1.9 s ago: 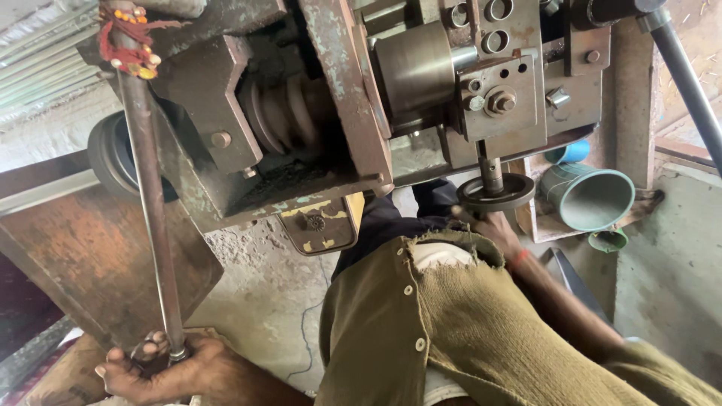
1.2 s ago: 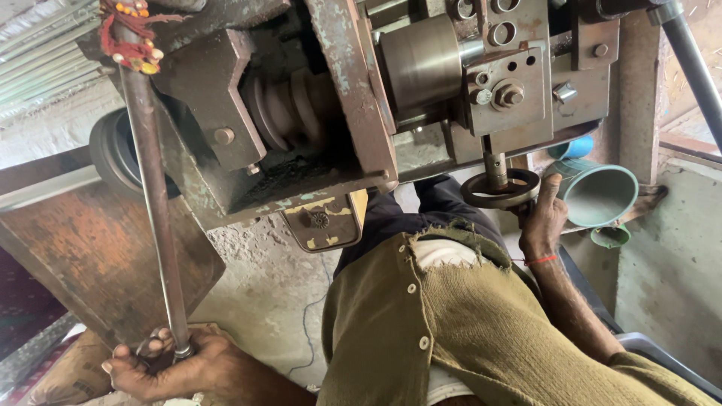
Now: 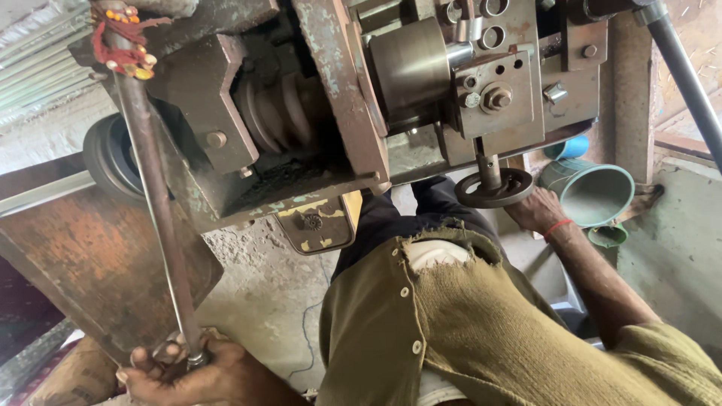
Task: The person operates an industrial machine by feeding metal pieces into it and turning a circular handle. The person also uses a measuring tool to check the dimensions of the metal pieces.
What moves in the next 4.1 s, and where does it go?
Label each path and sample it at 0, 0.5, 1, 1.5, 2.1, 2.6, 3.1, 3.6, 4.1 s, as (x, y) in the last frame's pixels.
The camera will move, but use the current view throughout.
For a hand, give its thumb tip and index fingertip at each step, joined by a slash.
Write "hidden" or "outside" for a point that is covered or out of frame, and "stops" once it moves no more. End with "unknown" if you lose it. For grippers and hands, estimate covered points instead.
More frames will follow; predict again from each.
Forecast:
left hand: (165, 344)/(125, 375) (109, 380)/(119, 362) (105, 376)/(123, 358) (109, 381)/(121, 362) (123, 377)/(116, 365) (158, 341)/(119, 366) (144, 348)/(112, 363) (120, 378)/(111, 367) (121, 373)/(116, 363)
right hand: (495, 200)/(496, 187) (492, 194)/(489, 188) (545, 180)/(509, 185) (561, 171)/(525, 196) (510, 200)/(506, 198) (493, 194)/(491, 186) (480, 203)/(480, 194) (553, 175)/(513, 182) (542, 178)/(520, 211)

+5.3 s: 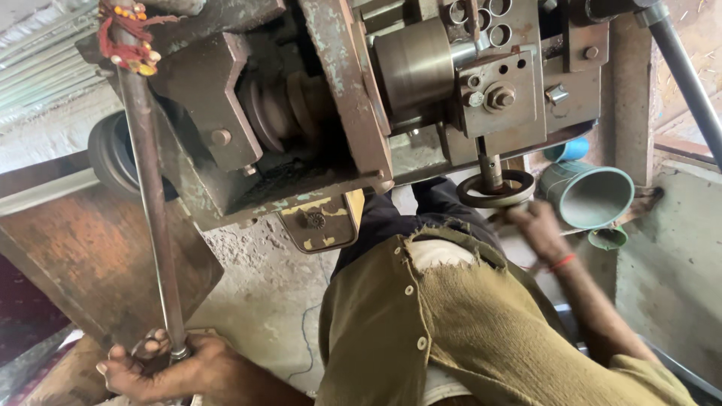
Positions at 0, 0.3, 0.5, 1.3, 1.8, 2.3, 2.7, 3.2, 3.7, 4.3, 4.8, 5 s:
left hand: (121, 363)/(100, 368) (147, 361)/(114, 366) (112, 378)/(110, 363) (119, 364)/(106, 366) (163, 351)/(125, 371) (155, 356)/(122, 370) (142, 370)/(123, 368) (118, 378)/(108, 365) (114, 379)/(103, 365) (119, 382)/(113, 369) (135, 378)/(104, 386) (160, 352)/(120, 377)
right hand: (504, 210)/(496, 205) (477, 207)/(474, 210) (534, 187)/(504, 196) (470, 204)/(468, 209) (476, 216)/(473, 210) (467, 219)/(467, 220) (468, 201)/(474, 200) (470, 207)/(470, 201) (551, 178)/(513, 193) (474, 206)/(474, 214) (475, 216)/(459, 214) (494, 202)/(481, 190)

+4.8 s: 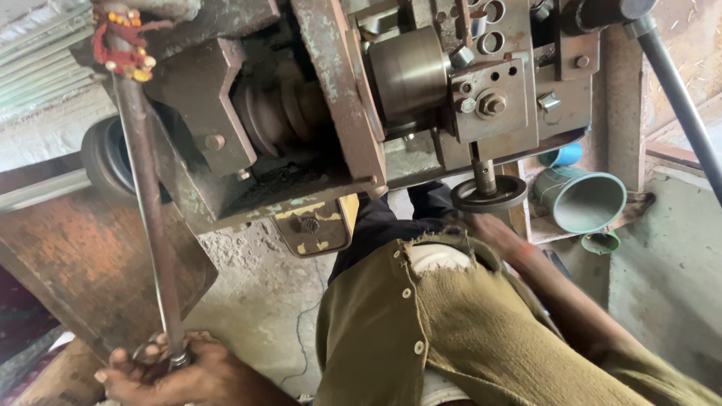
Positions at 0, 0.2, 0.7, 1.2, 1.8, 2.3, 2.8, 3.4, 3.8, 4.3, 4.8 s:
left hand: (133, 377)/(101, 385) (158, 351)/(117, 375) (108, 371)/(102, 367) (95, 374)/(112, 360) (100, 379)/(116, 358) (116, 361)/(105, 363) (135, 346)/(103, 363) (96, 374)/(112, 358) (94, 375)/(112, 359) (124, 374)/(104, 370) (161, 349)/(118, 372)
right hand: (474, 218)/(457, 216) (492, 204)/(480, 193) (477, 205)/(479, 196) (539, 186)/(506, 193) (506, 201)/(492, 215) (478, 221)/(471, 213) (468, 216)/(467, 209) (529, 192)/(501, 206) (548, 181)/(514, 208) (489, 195)/(490, 191) (490, 205)/(486, 196)

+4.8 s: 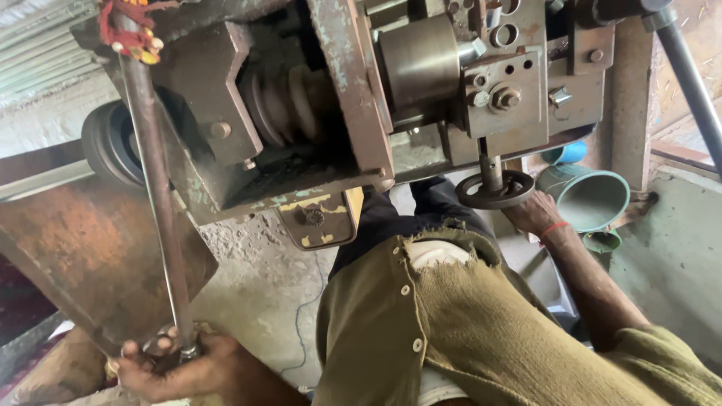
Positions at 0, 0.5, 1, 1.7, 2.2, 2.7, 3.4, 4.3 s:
left hand: (162, 343)/(119, 365) (118, 368)/(97, 363) (108, 371)/(112, 357) (109, 370)/(112, 355) (141, 357)/(110, 366) (98, 366)/(108, 354) (105, 365)/(116, 352) (99, 368)/(110, 350)
right hand: (494, 201)/(490, 192) (484, 199)/(487, 191) (550, 181)/(511, 186) (466, 199)/(470, 201) (484, 205)/(482, 199) (514, 198)/(505, 186) (558, 178)/(522, 197) (491, 213)/(478, 211)

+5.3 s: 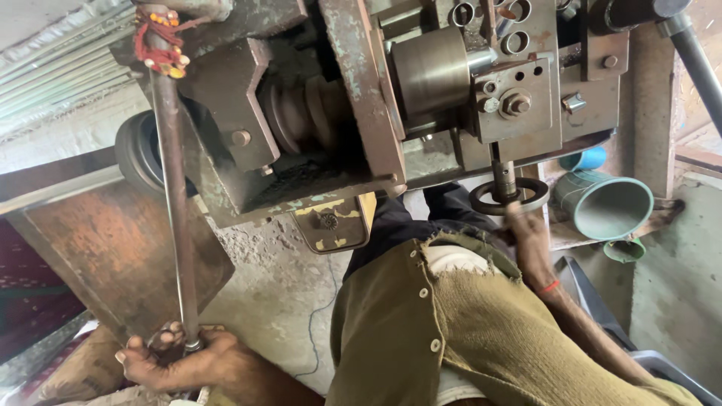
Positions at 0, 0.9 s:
right hand: (509, 209)/(500, 220) (525, 199)/(513, 221)

